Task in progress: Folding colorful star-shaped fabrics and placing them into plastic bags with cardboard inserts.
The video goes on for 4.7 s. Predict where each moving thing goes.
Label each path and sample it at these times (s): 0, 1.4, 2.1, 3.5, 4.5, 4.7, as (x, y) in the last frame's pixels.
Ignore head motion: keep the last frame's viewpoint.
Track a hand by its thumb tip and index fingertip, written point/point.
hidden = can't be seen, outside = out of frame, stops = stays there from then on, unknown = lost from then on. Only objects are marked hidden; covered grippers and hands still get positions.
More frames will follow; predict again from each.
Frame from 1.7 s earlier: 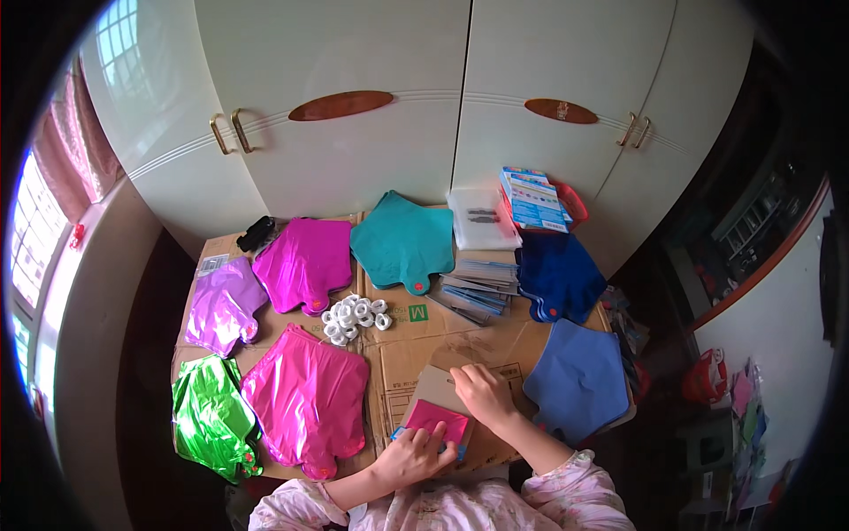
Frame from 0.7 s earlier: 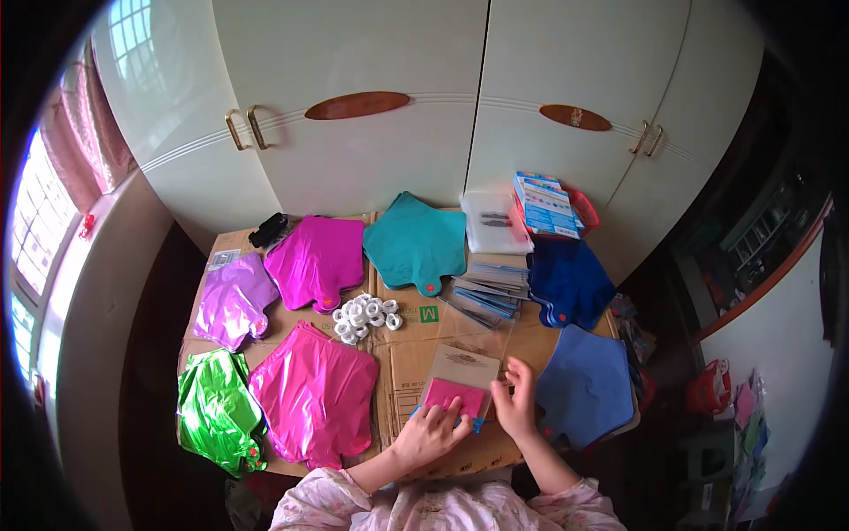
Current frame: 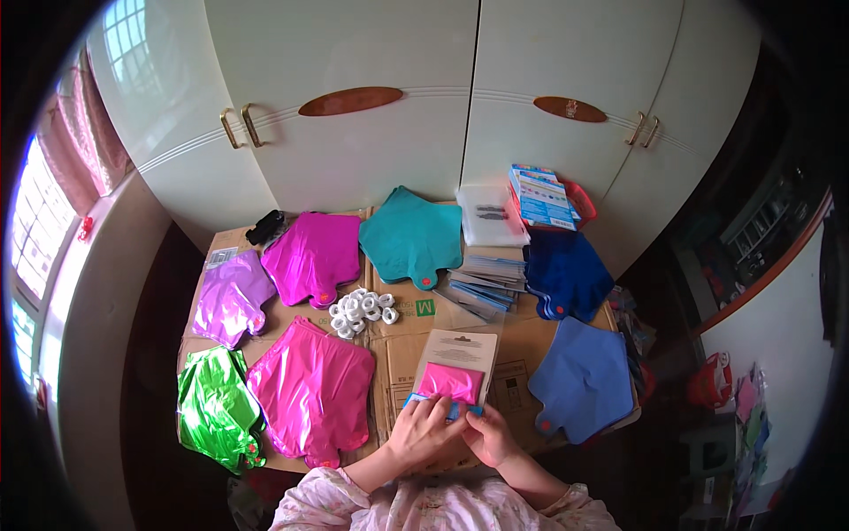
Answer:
clear bag with cardboard insert and folded pink balloons: (452, 378) (448, 361) (439, 360) (444, 383) (440, 390) (442, 391)
left hand: (448, 428)/(465, 409) (413, 395)/(420, 398) (423, 396)/(421, 394) (413, 412)/(410, 402) (401, 416)/(400, 402) (403, 417)/(402, 404)
right hand: (468, 413)/(459, 399) (472, 395)/(464, 388) (463, 393)/(457, 391) (500, 339)/(489, 332) (486, 357)/(481, 349) (481, 362)/(479, 349)

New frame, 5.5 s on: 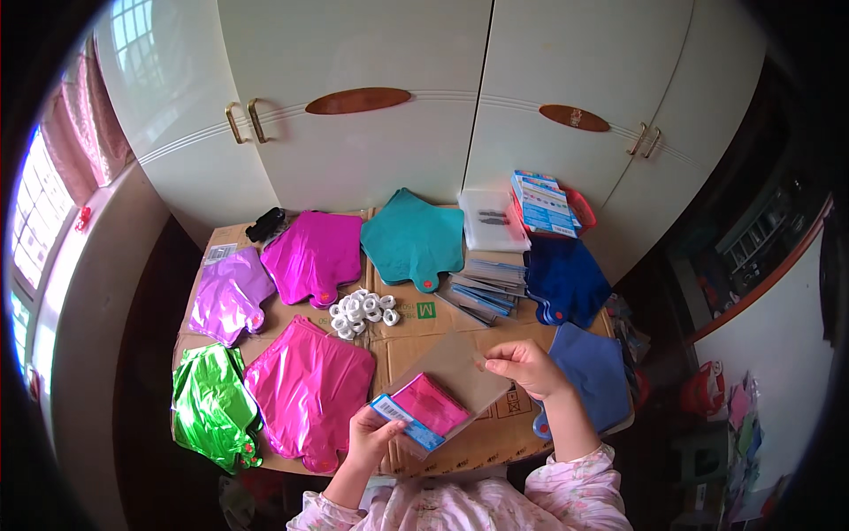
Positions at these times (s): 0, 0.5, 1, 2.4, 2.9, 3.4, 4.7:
clear bag with cardboard insert and folded pink balloons: (440, 394) (447, 412) (433, 392) (433, 382) (432, 381) (423, 384) (423, 371)
left hand: (402, 422)/(400, 409) (402, 427)/(407, 416) (393, 415)/(391, 400) (405, 426)/(413, 410) (407, 424)/(416, 411) (411, 429)/(418, 410) (418, 417)/(421, 406)
right hand: (487, 367)/(478, 360) (504, 392)/(481, 393) (489, 369)/(467, 366) (466, 391)/(460, 387) (444, 386)/(435, 374) (424, 386)/(410, 367) (497, 280)/(496, 277)

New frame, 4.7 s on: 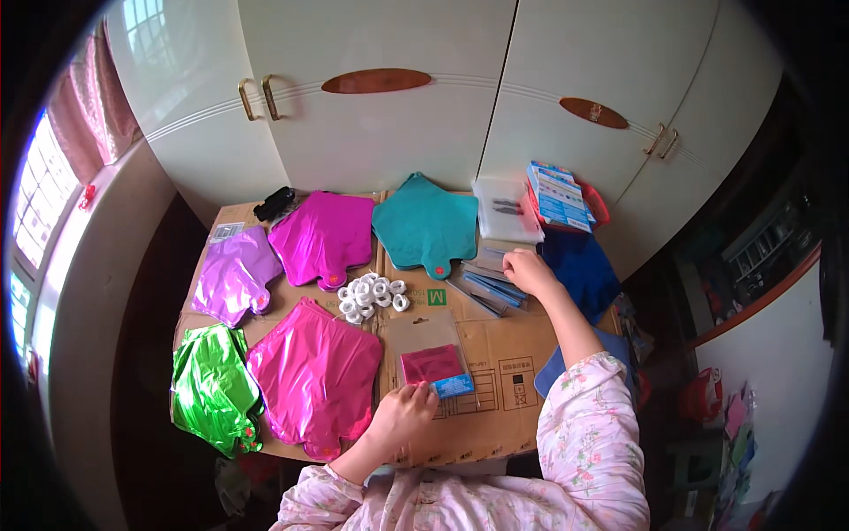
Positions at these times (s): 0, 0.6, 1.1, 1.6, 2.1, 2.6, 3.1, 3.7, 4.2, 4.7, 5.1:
thin wrapped straw: (496, 252) (446, 407) hidden hidden hidden hidden hidden hidden hidden hidden hidden
left hand: (423, 406)/(426, 394) (420, 405)/(420, 396) (423, 408)/(426, 397) (426, 406)/(435, 389) (423, 406)/(443, 383) (444, 417)/(449, 406) (459, 410)/(458, 406) (450, 424)/(450, 419) (379, 419)/(380, 408) (399, 419)/(401, 409) (399, 393)/(391, 388)
right hand: (508, 270)/(507, 267) (462, 447)/(465, 443) (456, 435)/(463, 410) (464, 405)/(464, 379) (467, 393)/(463, 384) (473, 391)/(461, 381) (474, 393)/(461, 381) (473, 395)/(460, 382) (470, 406)/(461, 384) (470, 397)/(474, 395) (465, 388)/(463, 378)

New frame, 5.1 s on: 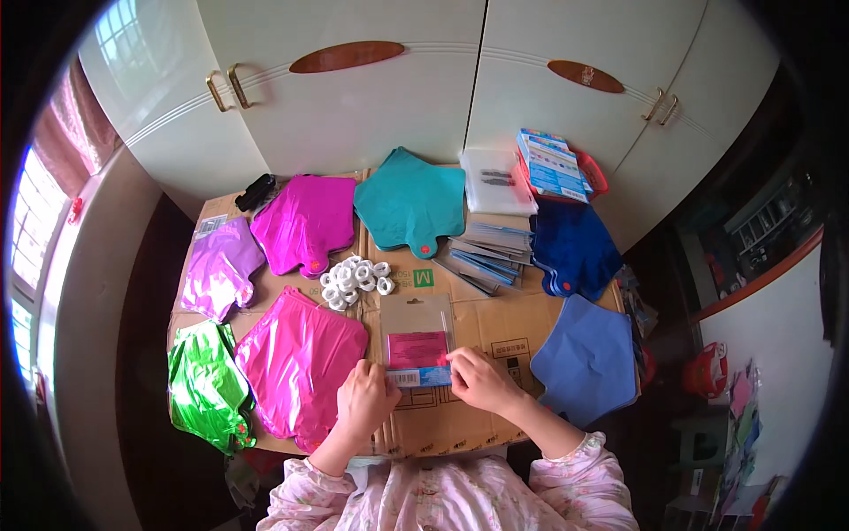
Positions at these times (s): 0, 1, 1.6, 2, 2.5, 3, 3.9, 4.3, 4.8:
clear bag with cardboard insert and folded pink balloons: (417, 344) (461, 359) (664, 293) (636, 314) (633, 322) hidden hidden hidden hidden
left hand: (389, 380)/(380, 375) (426, 399)/(414, 391) (417, 379)/(426, 382) (359, 401)/(359, 389) (359, 456)/(359, 449) (301, 475)/(300, 475) (300, 464)/(298, 455) (291, 467)/(290, 464) (231, 443)/(229, 442)
right hand: (458, 373)/(454, 364) (469, 402)/(465, 383) (670, 330)/(677, 321) (648, 340)/(646, 334) (649, 331)/(652, 324) (502, 352)/(496, 336) (294, 428)/(293, 418) (290, 420)/(296, 413) (290, 419)/(302, 410)

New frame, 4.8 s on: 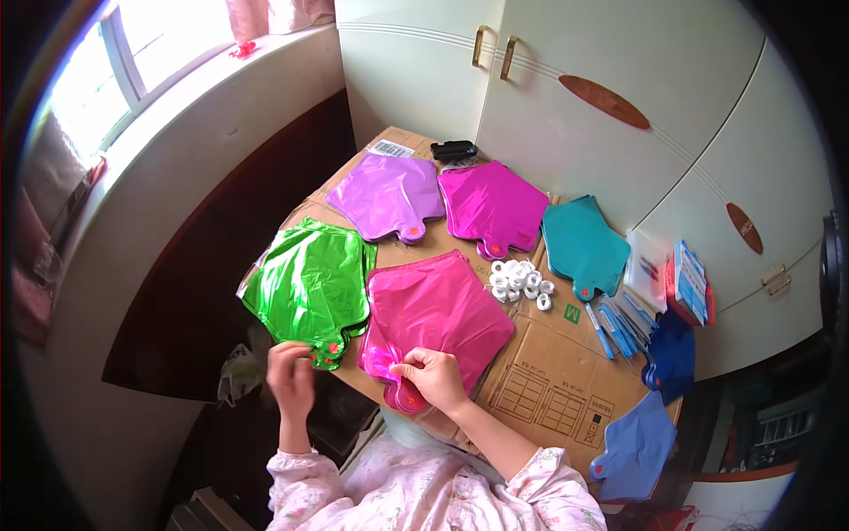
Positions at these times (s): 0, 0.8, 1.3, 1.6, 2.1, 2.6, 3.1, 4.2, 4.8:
pink star foil balloon: (432, 320) (609, 300) (548, 391) (549, 390) (552, 389) (564, 398) stops
light blue star foil balloon: (637, 447) (637, 447) (637, 447) (637, 447) (637, 447) (637, 447) (643, 450) (671, 493) (715, 393)
left hand: (307, 355)/(305, 353) (398, 380)/(383, 337) (383, 437)/(364, 400) (440, 504)/(439, 481) (477, 509)/(483, 489) (494, 510)/(489, 492) (624, 430)/(639, 423) (597, 435)/(600, 431) (596, 440)/(600, 432)
right hand: (391, 366)/(403, 365) (657, 349)/(652, 318) (498, 429)/(500, 425) (485, 433)/(499, 415) (500, 429)/(512, 413) (595, 438)/(610, 430) (609, 437)/(608, 442) (698, 517)/(697, 509) (693, 379)/(695, 379)

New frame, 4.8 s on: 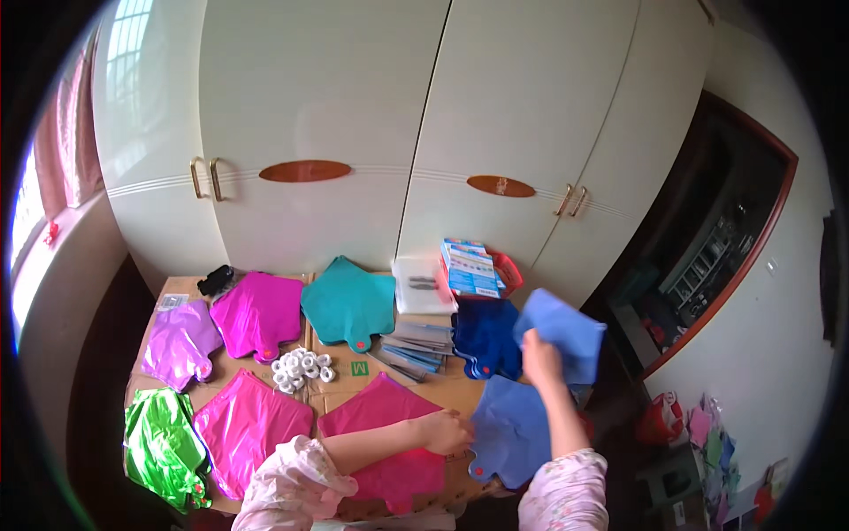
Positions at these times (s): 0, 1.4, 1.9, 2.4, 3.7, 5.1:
light blue star foil balloon: (562, 336) (508, 330) (513, 329) (590, 345) (352, 296) hidden
dark blue star foil balloon: (486, 337) (471, 331) (481, 337) (598, 330) (316, 295) hidden
teal star foil balloon: (349, 303) (349, 303) (349, 303) (349, 303) hidden (406, 228)
left hand: (464, 449)/(467, 441) (462, 363)/(470, 337) (463, 366)/(471, 354) (470, 368)/(479, 354) (311, 343)/(307, 340) (332, 348)/(338, 333)
right hand: (528, 342)/(530, 341) (472, 339)/(473, 342) (490, 334)/(491, 335) (630, 324)/(637, 323) (335, 333)/(335, 331) (447, 199)/(450, 204)

